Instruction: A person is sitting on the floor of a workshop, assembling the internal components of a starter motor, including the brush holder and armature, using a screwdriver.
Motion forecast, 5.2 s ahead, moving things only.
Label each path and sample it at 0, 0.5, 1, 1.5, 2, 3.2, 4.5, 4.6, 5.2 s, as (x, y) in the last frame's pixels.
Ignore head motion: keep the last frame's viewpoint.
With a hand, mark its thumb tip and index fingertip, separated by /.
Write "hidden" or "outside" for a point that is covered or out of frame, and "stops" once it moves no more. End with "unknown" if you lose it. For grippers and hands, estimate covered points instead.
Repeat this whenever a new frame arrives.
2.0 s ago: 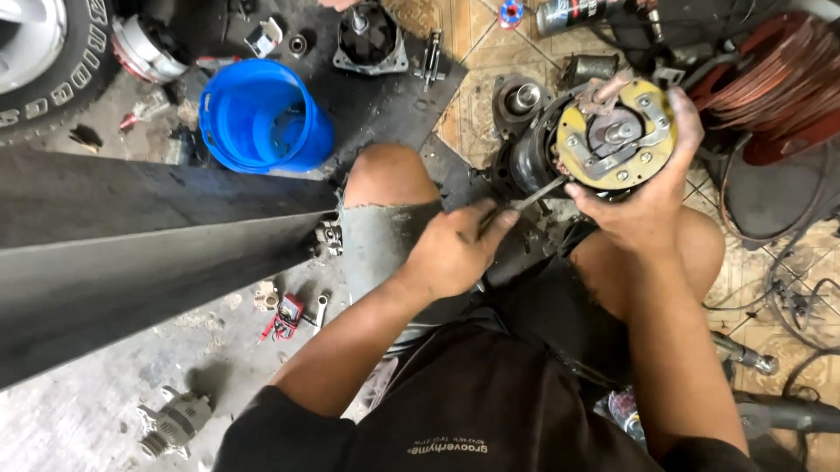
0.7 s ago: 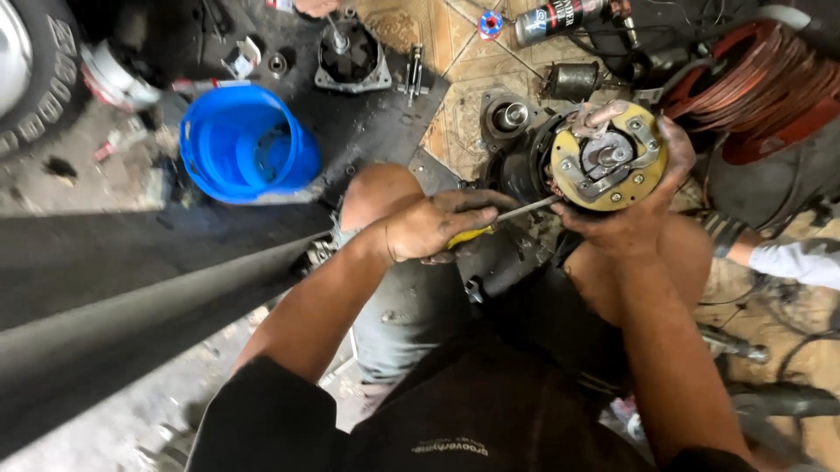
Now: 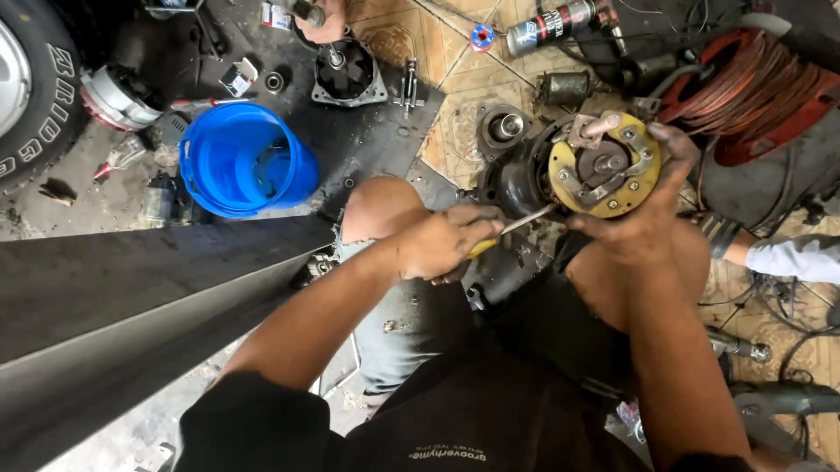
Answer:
yellow-handled screwdriver: (501, 232) (517, 229) (514, 233) (492, 228) (471, 223) stops
starter motor with yellow brush holder: (593, 167) (588, 161) (591, 163) (578, 159) (566, 163) (564, 143) (571, 142) (573, 140) (600, 140)
left hand: (483, 241)/(502, 230) (508, 244)/(493, 240) (493, 235)/(486, 222) (474, 247)/(466, 246) (510, 171)/(504, 143) (533, 115)/(526, 85) (426, 210)/(417, 202) (426, 208)/(413, 199) (494, 175)/(481, 170)
right hand: (573, 215)/(661, 138) (537, 188)/(655, 125) (596, 196)/(671, 118) (685, 82)/(629, 86) (642, 70)/(601, 72) (635, 125)/(610, 134) (617, 155)/(609, 140) (641, 154)/(624, 146) (580, 223)/(576, 212)

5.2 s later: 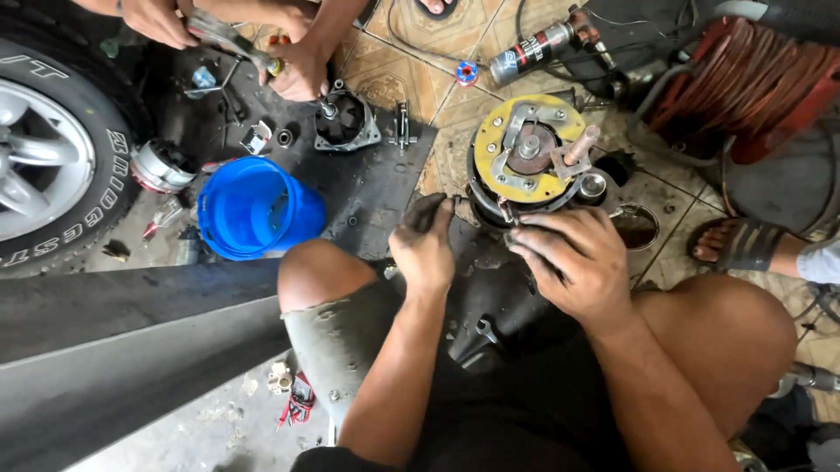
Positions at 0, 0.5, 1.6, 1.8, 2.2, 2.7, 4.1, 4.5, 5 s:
left hand: (452, 201)/(442, 197) (518, 251)/(501, 242) (502, 236)/(491, 224) (507, 229)/(497, 214) (507, 227)/(496, 212) (509, 229)/(505, 219) (503, 208)/(492, 191) stops
right hand: (519, 239)/(513, 228) (540, 205)/(542, 207) (531, 210)/(534, 209) (527, 213)/(526, 212) (524, 211)/(527, 208) (521, 212)/(527, 207) (540, 213)/(536, 202) (543, 213)/(536, 198) (543, 209)/(545, 199)

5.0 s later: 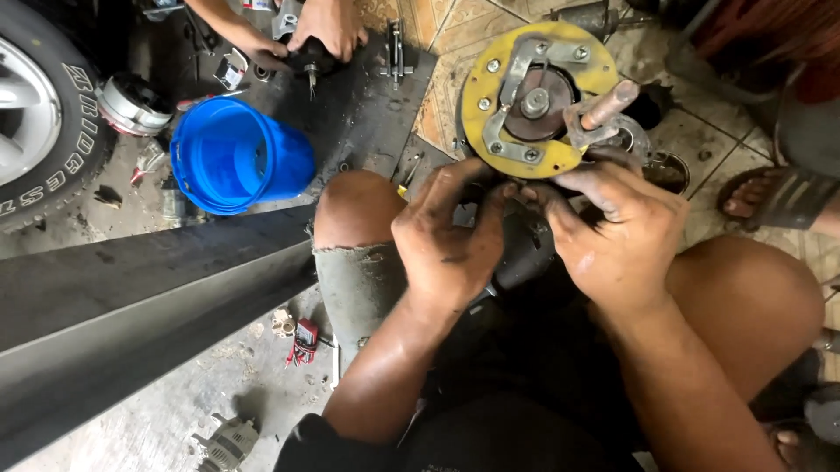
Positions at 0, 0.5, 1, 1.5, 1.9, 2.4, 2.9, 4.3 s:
yellow-handled screwdriver: (406, 182) (406, 182) (406, 182) (443, 225) (481, 269) (466, 259) (474, 264) (467, 261)
left hand: (496, 187)/(488, 170) (501, 186)/(490, 175) (393, 118)/(385, 119) (430, 191)/(418, 187) (480, 285)/(474, 248) (466, 278)/(458, 231) (478, 289)/(465, 240) (454, 285)/(468, 267)
right hand: (551, 185)/(554, 175) (522, 187)/(542, 166) (511, 187)/(537, 165) (520, 182)/(542, 166) (520, 176)/(538, 165) (518, 181)/(543, 160) (521, 176)/(543, 159) (517, 170)/(546, 159)

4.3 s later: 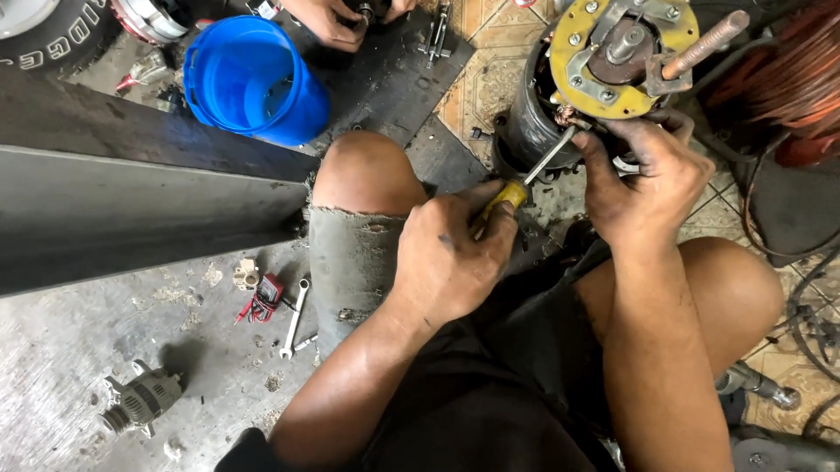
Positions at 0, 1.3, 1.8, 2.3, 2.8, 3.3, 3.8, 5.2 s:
yellow-handled screwdriver: (522, 186) (539, 193) (538, 190) (530, 192) (524, 190) (523, 187) (525, 186) (524, 194)
left hand: (500, 210)/(510, 204) (523, 214)/(527, 240) (518, 213)/(532, 227) (513, 211)/(521, 221) (512, 203)/(513, 231) (508, 204)/(497, 240) (508, 201)/(505, 234) (511, 227)/(513, 205)
right hand: (573, 127)/(602, 122) (588, 127)/(606, 123) (592, 127)/(608, 124) (587, 126)/(609, 125) (587, 123)/(609, 119) (586, 124)/(609, 120) (587, 125)/(611, 122) (582, 132)/(606, 120)

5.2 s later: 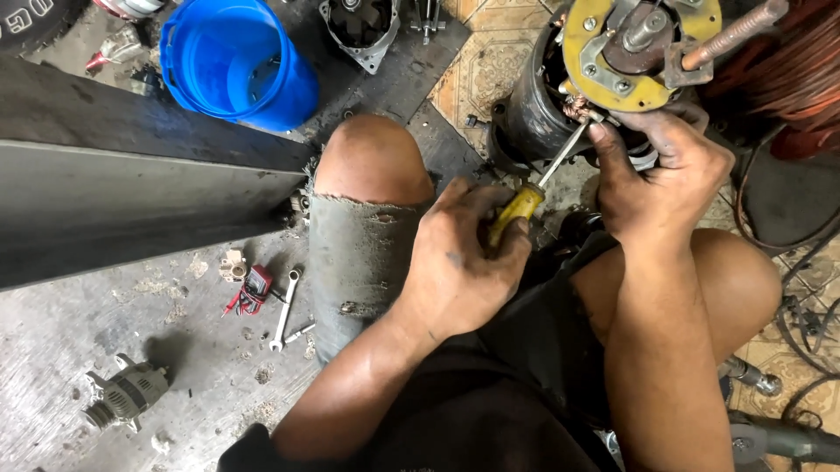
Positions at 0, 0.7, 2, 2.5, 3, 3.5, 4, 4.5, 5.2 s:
left hand: (516, 224)/(518, 201) (528, 230)/(527, 219) (533, 241)/(543, 192) (531, 230)/(526, 169) (533, 239)/(521, 208) (541, 237)/(537, 173) (517, 222)/(532, 166) (529, 224)/(523, 186) (534, 221)/(521, 176)
right hand: (592, 124)/(616, 111) (590, 126)/(613, 108) (601, 133)/(609, 114) (601, 130)/(612, 115) (598, 132)/(610, 122) (583, 141)/(607, 118) (586, 136)/(609, 113) (586, 137)/(609, 117) (579, 141)/(622, 115)

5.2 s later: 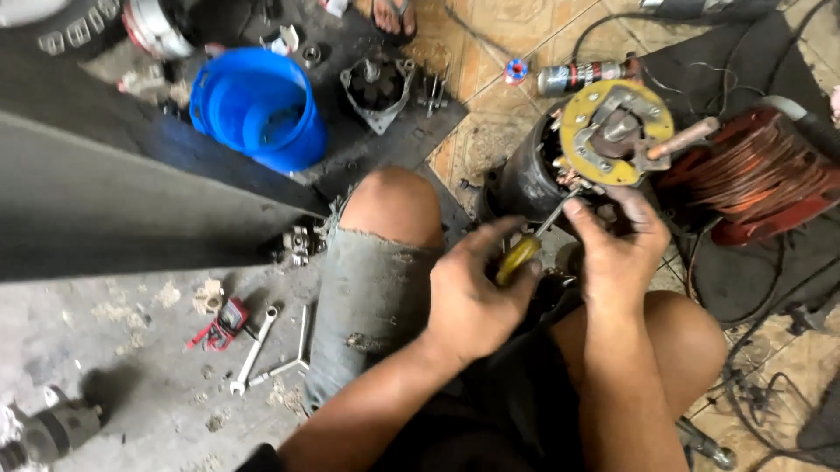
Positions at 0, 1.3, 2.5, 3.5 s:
left hand: (531, 269)/(522, 230) (524, 253)/(531, 264) (531, 262)/(532, 241) (542, 250)/(541, 226)

